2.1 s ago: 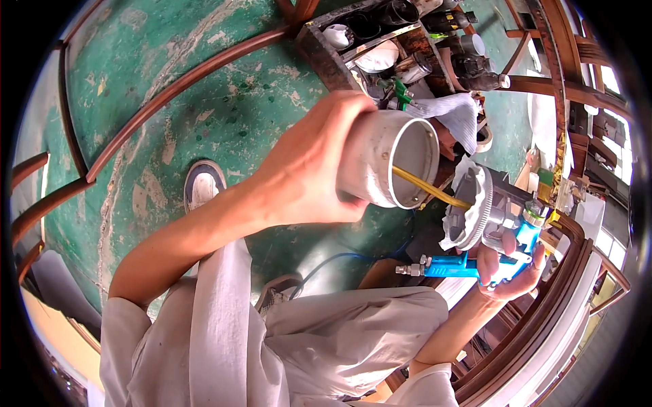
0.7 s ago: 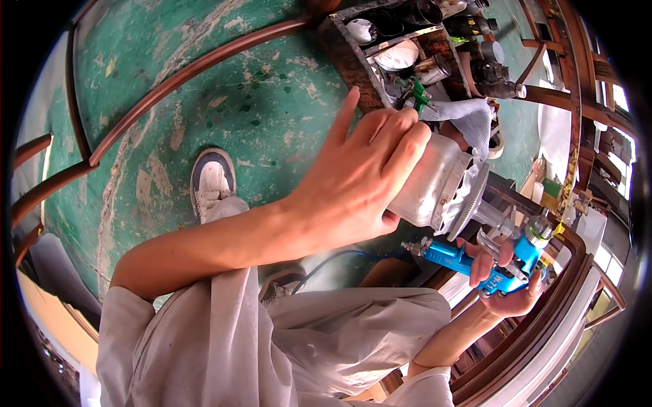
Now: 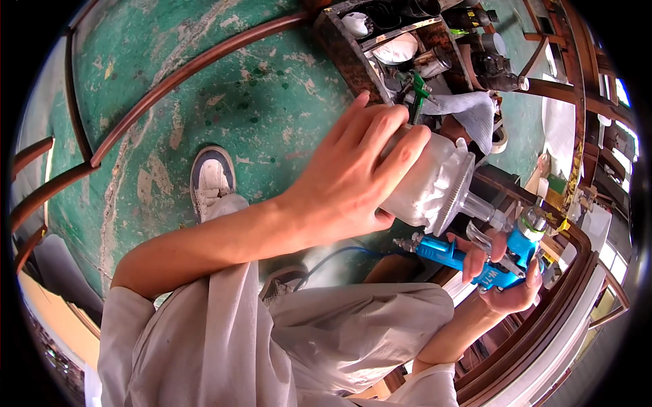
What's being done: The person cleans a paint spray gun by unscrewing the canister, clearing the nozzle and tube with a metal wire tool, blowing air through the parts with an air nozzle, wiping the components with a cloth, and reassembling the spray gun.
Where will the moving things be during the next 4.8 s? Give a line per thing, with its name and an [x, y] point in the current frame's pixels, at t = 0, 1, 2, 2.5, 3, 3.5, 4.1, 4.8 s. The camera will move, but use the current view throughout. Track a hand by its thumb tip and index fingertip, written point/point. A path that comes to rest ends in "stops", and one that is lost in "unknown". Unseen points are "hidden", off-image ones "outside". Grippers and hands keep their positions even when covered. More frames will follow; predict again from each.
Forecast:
blue spray gun: [496, 269] [451, 317] [452, 337] [504, 237] [484, 270] [519, 286] [615, 266] hidden
metal paint canister: [423, 181] [393, 200] [396, 213] [441, 146] [438, 215] [463, 232] [521, 141] [441, 79]
blue air hose with orange coupler: [344, 249] [344, 249] [344, 249] [344, 249] [344, 249] [390, 204] hidden [390, 325]
left hand: [381, 207]/[428, 130] [371, 225]/[407, 151] [371, 242]/[413, 162] [419, 173]/[454, 106] [373, 223]/[394, 171] [346, 192]/[369, 181] [422, 236]/[426, 219] [377, 325]/[404, 269]
right hand: [539, 263]/[496, 252] [396, 255]/[447, 163] [376, 254]/[445, 177] [474, 240]/[484, 216] [522, 281]/[492, 241] [545, 322]/[523, 250] [622, 268]/[628, 202] [618, 275]/[619, 184]

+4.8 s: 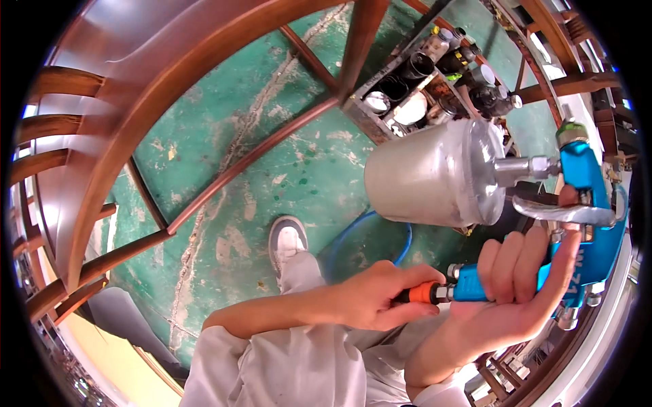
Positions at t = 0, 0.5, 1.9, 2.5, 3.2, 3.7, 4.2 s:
blue spray gun: [583, 239] [505, 226] [468, 266] [467, 257] [448, 264] [392, 238] [301, 249]
metal paint canister: [430, 175] [449, 213] [453, 253] [451, 245] [440, 246] [403, 205] [321, 213]
blue air hose with orange coupler: [420, 294] [462, 280] [413, 271] [411, 273] [413, 278] [390, 293] hidden
white cloth: [484, 147] [484, 147] [297, 117] [277, 128] [452, 128] stops
left hand: [427, 322]/[439, 283] [393, 249]/[405, 234] [321, 102]/[318, 91] [292, 128]/[298, 120] [413, 214]/[436, 198] [356, 196]/[357, 186] [275, 204]/[260, 196]
right hand: [573, 245]/[559, 186] [474, 237]/[479, 217] [462, 278]/[467, 261] [461, 268]/[466, 251] [448, 284]/[455, 237] [394, 258]/[384, 206] [304, 261]/[279, 213]

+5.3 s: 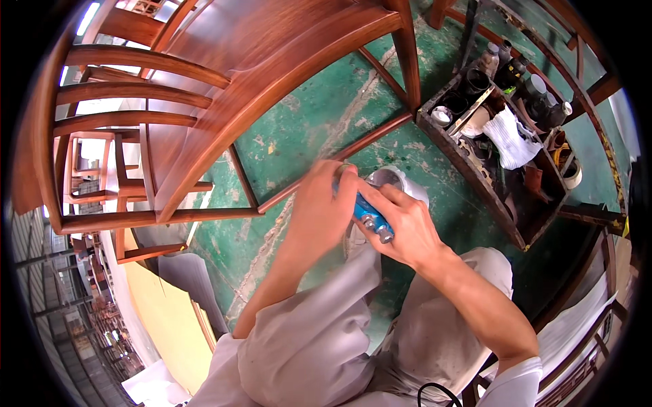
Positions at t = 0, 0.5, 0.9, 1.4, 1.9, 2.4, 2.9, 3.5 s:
blue spray gun: [369, 216] [372, 214] [427, 136] [371, 116] [365, 125] [382, 114] [392, 109] [352, 137]
metal paint canister: [393, 186] [395, 183] [393, 176] [352, 171] [364, 174] [362, 161] [352, 163] [325, 181]
blue air hose with orange coupler: hidden hidden [418, 235] [388, 225] [387, 221] [400, 202] [406, 208] [377, 220]
left hand: [347, 171]/[345, 170] [353, 166]/[347, 167] [413, 225]/[411, 207] [394, 225]/[400, 231] [390, 218]/[399, 228] [398, 202]/[412, 205] [411, 213]/[412, 210] [386, 221]/[391, 218]
right hand: [369, 224]/[356, 180] [372, 226]/[360, 178] [409, 143]/[417, 121] [356, 116]/[354, 122] [349, 130]/[358, 121] [367, 117]/[367, 118] [379, 134]/[369, 103] [343, 160]/[332, 134]

